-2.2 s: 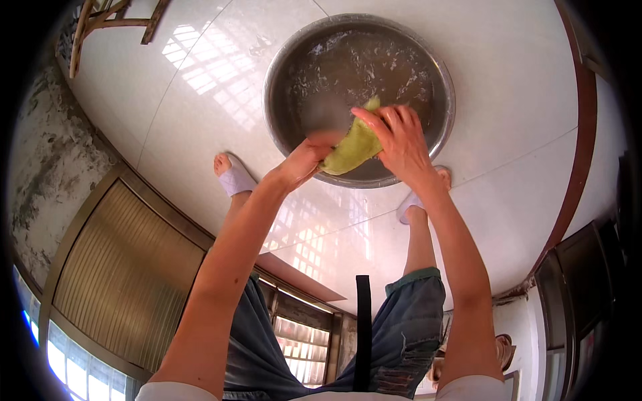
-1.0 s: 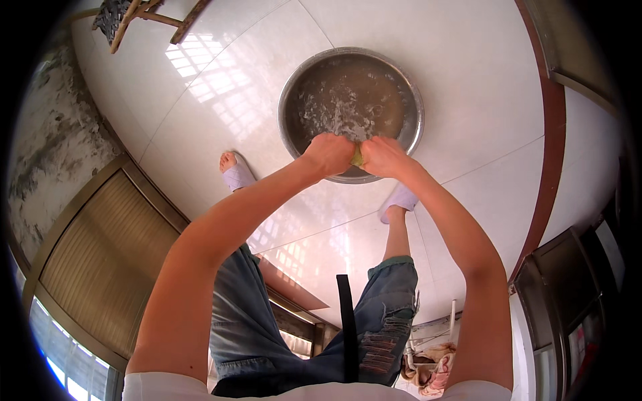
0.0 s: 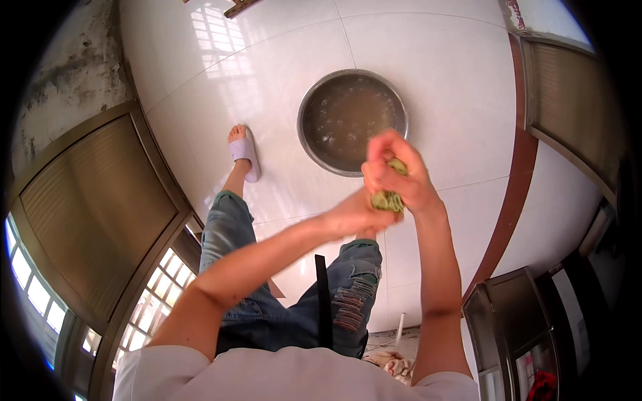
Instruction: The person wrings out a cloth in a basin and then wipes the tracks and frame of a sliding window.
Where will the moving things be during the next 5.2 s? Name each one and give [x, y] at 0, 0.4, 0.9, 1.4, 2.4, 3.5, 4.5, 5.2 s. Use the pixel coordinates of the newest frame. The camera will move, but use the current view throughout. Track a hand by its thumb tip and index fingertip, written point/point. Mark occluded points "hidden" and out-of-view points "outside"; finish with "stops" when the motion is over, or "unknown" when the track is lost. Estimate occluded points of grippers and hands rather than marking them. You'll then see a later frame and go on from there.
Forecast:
yellow-green cloth: [389, 190] [375, 164] [377, 170] [396, 243] hidden hidden hidden hidden
left hand: [404, 218]/[393, 220] [380, 171]/[370, 174] [379, 181]/[368, 178] [365, 251]/[354, 205] unknown
right hand: [378, 174]/[379, 165] [378, 123]/[372, 126] [391, 137]/[385, 139] [405, 255]/[411, 239] unknown

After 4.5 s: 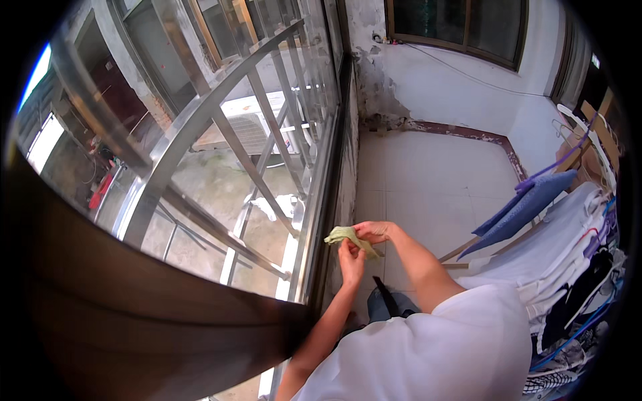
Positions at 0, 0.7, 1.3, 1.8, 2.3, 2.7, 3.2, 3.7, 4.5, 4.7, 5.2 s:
yellow-green cloth: [348, 237] [391, 140] [379, 91] [377, 86] [355, 78] [344, 106] [355, 67] [355, 64] [348, 99] [354, 73] [353, 70]
left hand: [368, 251]/[357, 239] [400, 144]/[386, 141] [369, 96]/[373, 96] [366, 87]/[369, 90] [371, 108]/[372, 109] [383, 124]/[384, 124] [379, 122]/[381, 124] [385, 124]/[386, 126] [403, 148]/[404, 151] [393, 141]/[394, 143] [396, 134]/[397, 136]
right hand: [361, 239]/[353, 238] [394, 143]/[391, 146] [386, 85]/[385, 83] [376, 81]/[376, 84] [362, 81]/[357, 79] [352, 108]/[345, 108] [359, 73]/[354, 72] [357, 70]/[354, 69] [357, 104]/[351, 103] [356, 78]/[357, 79] [357, 76]/[354, 76]

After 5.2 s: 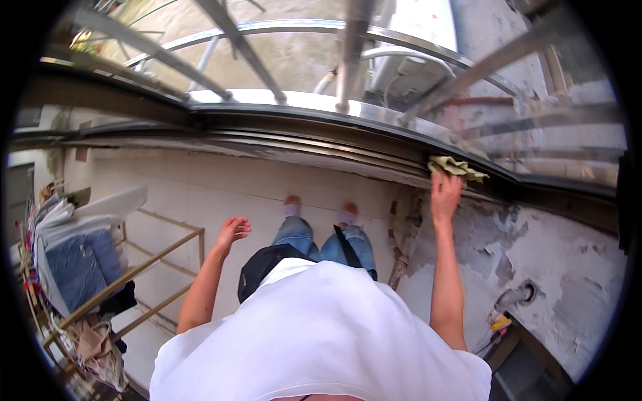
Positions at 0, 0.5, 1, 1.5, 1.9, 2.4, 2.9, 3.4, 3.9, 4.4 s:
yellow-green cloth: [455, 168] [238, 124] [242, 125] [261, 125] [352, 141] [467, 175] [512, 191] [370, 187] [178, 167] [193, 146]
left hand: [239, 218]/[245, 221] [204, 250]/[210, 250] [197, 238]/[204, 239] [195, 238]/[201, 239] [207, 226]/[213, 227] [233, 217]/[238, 220] [245, 220]/[250, 223] [316, 211]/[324, 182] [185, 178]/[178, 170] [190, 160]/[187, 143]
right hand: [433, 174]/[437, 165] [215, 152]/[210, 139] [219, 140]/[218, 133] [234, 138]/[237, 136] [337, 158]/[328, 146] [457, 188]/[452, 176] [511, 200]/[511, 199] [424, 193]/[420, 176] [261, 198]/[258, 187] [313, 213]/[311, 207]

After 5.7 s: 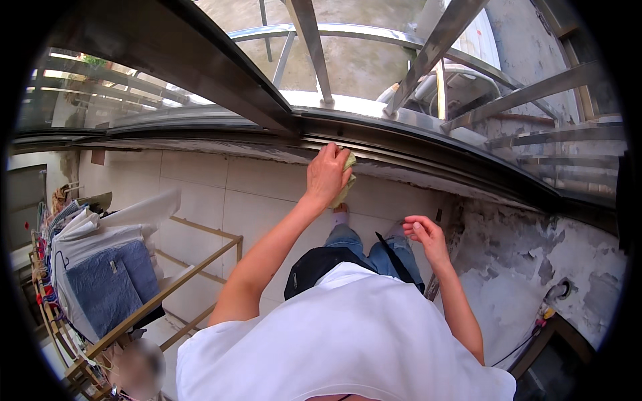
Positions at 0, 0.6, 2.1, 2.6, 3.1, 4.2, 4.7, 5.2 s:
yellow-green cloth: [347, 170] hidden hidden [517, 244] [521, 226] [541, 216] [552, 225] [600, 205]
left hand: [347, 168]/[346, 152] [361, 165]/[368, 156] [528, 208]/[532, 204] [517, 241]/[519, 236] [494, 229]/[496, 224] [536, 222]/[544, 212] [536, 232]/[555, 237] [500, 206]/[519, 199]
right hand: [415, 222]/[407, 221] [423, 229]/[415, 226] [493, 278]/[488, 272] [526, 243]/[524, 233] [533, 216]/[533, 219] [536, 219]/[537, 214] [546, 233]/[547, 232] [594, 202]/[602, 209]

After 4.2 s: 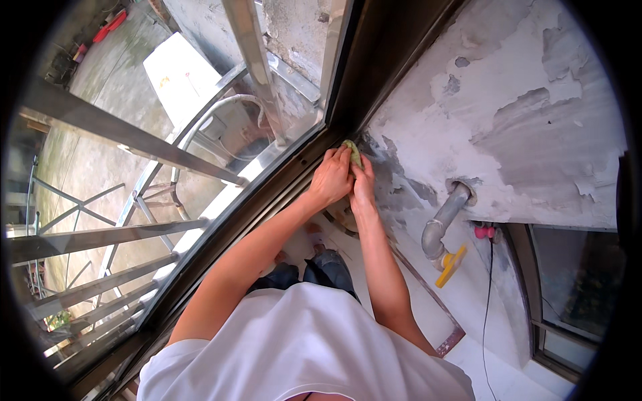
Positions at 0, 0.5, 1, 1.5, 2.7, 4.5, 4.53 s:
yellow-green cloth: [352, 153] [356, 160] [354, 60] [333, 131] outside hidden [79, 371]
left hand: [347, 172]/[347, 149] [335, 203]/[364, 175] [234, 276]/[237, 252] [216, 274]/[219, 253] [206, 299]/[209, 290] [181, 366]/[177, 361] [182, 366]/[178, 361]
right hand: [352, 162]/[353, 151] [362, 173]/[371, 162] [338, 79]/[367, 57] [328, 139]/[336, 133] [457, 14]/outside unknown

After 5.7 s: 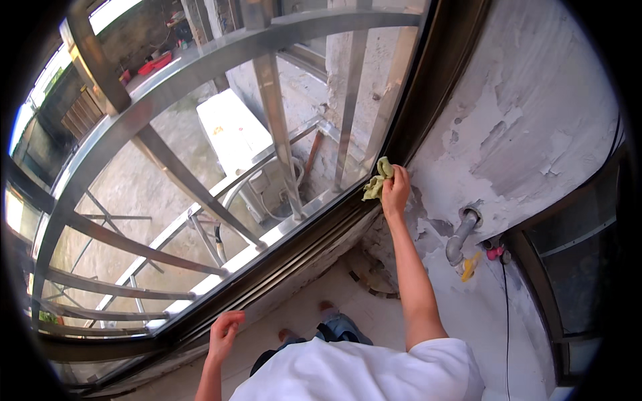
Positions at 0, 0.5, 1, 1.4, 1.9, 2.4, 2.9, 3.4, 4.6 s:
yellow-green cloth: [378, 178] [385, 149] [365, 172] [366, 174] [314, 217] [173, 330] [215, 332] [218, 291] [179, 345]
dark-framed sliding glass window panel: [211, 140] [205, 120] [200, 97] [189, 114] [127, 173] [89, 304] [81, 336] [66, 343] [62, 352]
left hand: [236, 324]/[242, 318] [237, 329]/[241, 324] [263, 277]/[277, 266] [259, 291]/[273, 280] [216, 317]/[226, 309] [115, 315]/[82, 322] [88, 301]/[57, 307] [94, 313]/[70, 307] [96, 321]/[71, 316]
right hand: [389, 179]/[386, 166] [400, 139]/[401, 123] [378, 162]/[375, 143] [382, 159]/[376, 144] [331, 202]/[323, 181] [188, 330]/[178, 322] [225, 331]/[214, 326] [206, 307]/[197, 305] [177, 342]/[155, 318]

